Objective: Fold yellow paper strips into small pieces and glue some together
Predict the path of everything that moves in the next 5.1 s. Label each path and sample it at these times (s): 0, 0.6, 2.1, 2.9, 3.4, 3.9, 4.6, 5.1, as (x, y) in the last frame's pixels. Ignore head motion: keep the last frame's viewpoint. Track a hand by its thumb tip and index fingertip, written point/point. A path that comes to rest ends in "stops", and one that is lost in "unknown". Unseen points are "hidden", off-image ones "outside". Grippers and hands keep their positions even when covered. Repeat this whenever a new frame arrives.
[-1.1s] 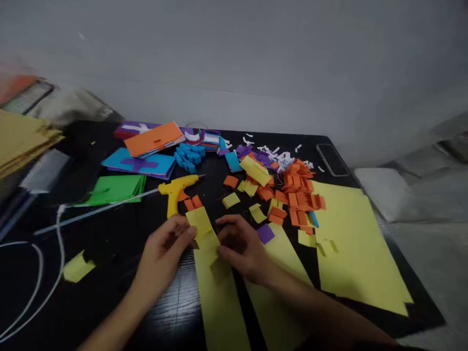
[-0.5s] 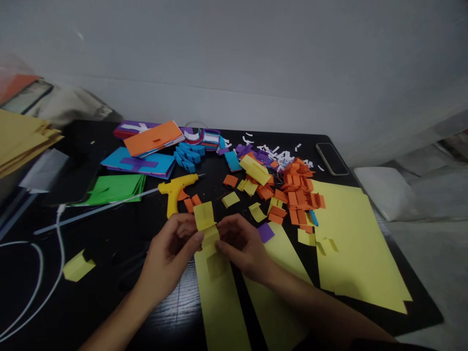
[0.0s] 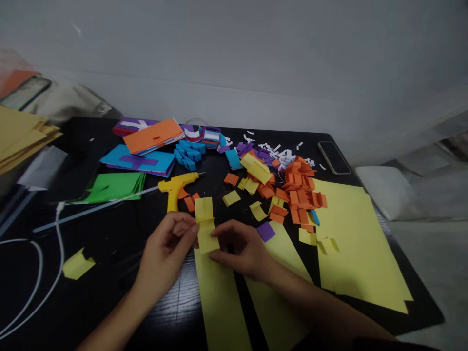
folded yellow paper strip: (207, 229) (213, 221) (207, 236) (206, 234) (223, 228) (218, 241) (207, 238) (210, 231)
left hand: (198, 227)/(197, 227) (207, 240)/(207, 238) (205, 233)/(210, 227) (206, 240)/(206, 238) (196, 249)/(218, 249) (205, 238)/(207, 229) (208, 238)/(214, 237) (207, 240)/(213, 227)
right hand: (209, 257)/(212, 238) (212, 243)/(214, 237) (215, 239)/(219, 238) (216, 236)/(216, 232) (223, 225)/(222, 225) (217, 232)/(220, 224) (215, 239)/(214, 239) (225, 227)/(219, 217)

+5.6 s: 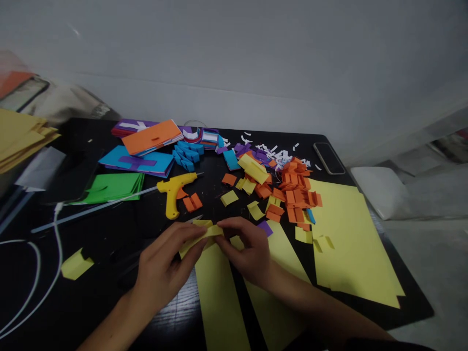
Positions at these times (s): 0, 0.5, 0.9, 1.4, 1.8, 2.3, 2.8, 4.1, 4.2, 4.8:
folded yellow paper strip: (205, 234) (219, 245) (217, 254) (222, 249) (219, 258) (220, 261) (218, 268) (222, 259) (221, 259) (224, 270)
left hand: (205, 240)/(208, 233) (214, 279)/(213, 233) (210, 258)/(214, 238) (210, 251)/(216, 234) (203, 242)/(214, 237) (208, 249)/(214, 241) (206, 247)/(211, 238) (211, 249)/(217, 243) (210, 250)/(216, 244) (210, 254)/(217, 251)
right hand: (218, 237)/(217, 226) (218, 234)/(218, 230) (217, 237)/(218, 228) (217, 235)/(219, 230) (212, 240)/(215, 233) (214, 243)/(218, 231) (213, 248)/(215, 239) (212, 246)/(217, 237) (212, 245)/(216, 237) (213, 257)/(213, 241)

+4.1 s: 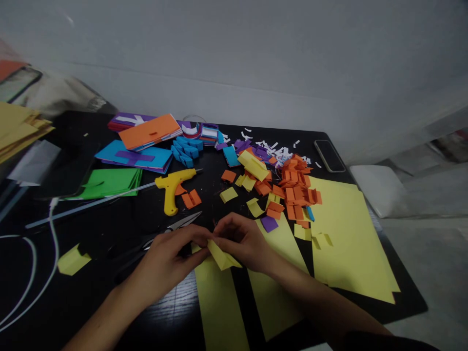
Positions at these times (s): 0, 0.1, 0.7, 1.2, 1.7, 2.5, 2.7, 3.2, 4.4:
folded yellow paper strip: (221, 255) (220, 255) (222, 267) (223, 268) (219, 261) (219, 278) (220, 275) (220, 265) (215, 277)
left hand: (210, 245)/(215, 240) (209, 246)/(215, 241) (209, 250)/(216, 248) (209, 253)/(217, 251) (209, 251)/(213, 248) (200, 263)/(210, 264) (200, 266)/(213, 265) (204, 244)/(205, 267) (206, 248)/(209, 253)
right hand: (211, 242)/(216, 234) (211, 242)/(215, 233) (212, 253)/(212, 237) (215, 254)/(212, 240) (218, 242)/(216, 233) (216, 279)/(216, 271) (214, 279)/(225, 266) (214, 265)/(228, 256) (212, 249)/(213, 244)

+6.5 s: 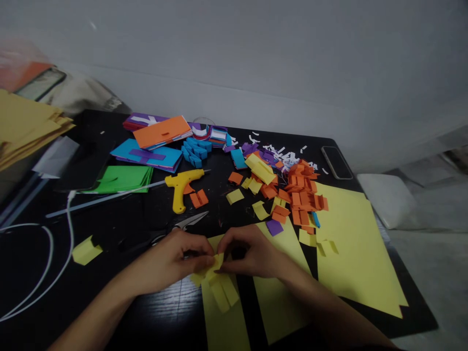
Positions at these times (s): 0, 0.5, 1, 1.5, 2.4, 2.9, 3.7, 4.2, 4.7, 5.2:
folded yellow paper strip: (216, 278) (218, 281) (217, 281) (217, 281) (216, 272) (218, 247) (217, 242) (217, 242) (217, 239) (219, 243)
left hand: (213, 260)/(210, 271) (212, 266)/(211, 274) (213, 268)/(211, 274) (211, 264)/(211, 275) (205, 248)/(212, 260) (217, 239)/(219, 237) (215, 229)/(209, 229) (220, 236)/(213, 227) (216, 230)/(210, 219) (218, 233)/(213, 221)
right hand: (216, 274)/(220, 257) (217, 275)/(220, 261) (216, 274)/(221, 263) (217, 273)/(220, 263) (216, 273)/(221, 267) (222, 242)/(223, 237) (217, 241)/(221, 227) (216, 242)/(221, 231) (219, 234)/(221, 222) (216, 240)/(220, 219)

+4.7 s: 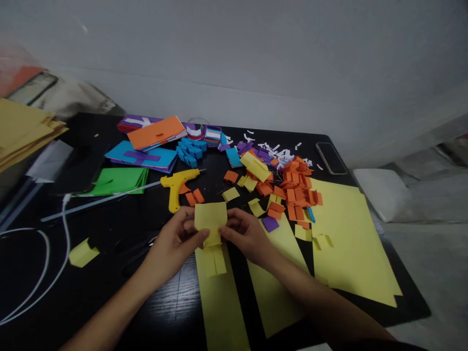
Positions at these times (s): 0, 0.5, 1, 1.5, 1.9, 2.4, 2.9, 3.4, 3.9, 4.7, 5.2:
folded yellow paper strip: (213, 237) (215, 241) (216, 240) (215, 241) (214, 237) (211, 233) (212, 226) (209, 237) stops
left hand: (211, 228)/(206, 218) (214, 231)/(209, 220) (214, 236)/(210, 219) (212, 241)/(211, 222) (210, 231)/(211, 220) (207, 224)/(208, 213) (217, 233)/(212, 221) (213, 228)/(206, 234) (205, 230)/(209, 233) (214, 232)/(214, 235) (214, 232)/(215, 232)
right hand: (214, 232)/(217, 220) (212, 238)/(216, 218) (213, 236)/(217, 218) (212, 239)/(217, 219) (216, 229)/(221, 216) (219, 224)/(221, 215) (220, 225)/(222, 222) (218, 232)/(216, 225) stops

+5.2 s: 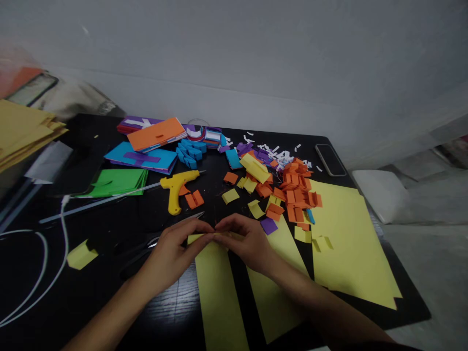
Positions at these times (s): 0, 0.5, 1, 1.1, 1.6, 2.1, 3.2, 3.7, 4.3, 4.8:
folded yellow paper strip: (208, 239) (210, 237) (208, 235) (207, 235) (209, 246) (218, 236) (212, 238) (209, 240) (213, 238) (208, 239)
left hand: (214, 234)/(214, 234) (212, 232)/(212, 233) (201, 222)/(201, 225) (199, 220)/(199, 223) (204, 226)/(203, 233) (209, 238)/(213, 230) (209, 234)/(212, 234) (207, 238)/(210, 234) (208, 235)/(209, 243) (209, 230)/(209, 236)
right hand: (211, 238)/(216, 230) (214, 232)/(213, 234) (218, 228)/(219, 230) (218, 230)/(219, 231) (211, 243)/(216, 247) (219, 226)/(223, 223) (220, 233)/(218, 231) (211, 241)/(212, 234) (219, 225)/(223, 229) (213, 238)/(214, 231)

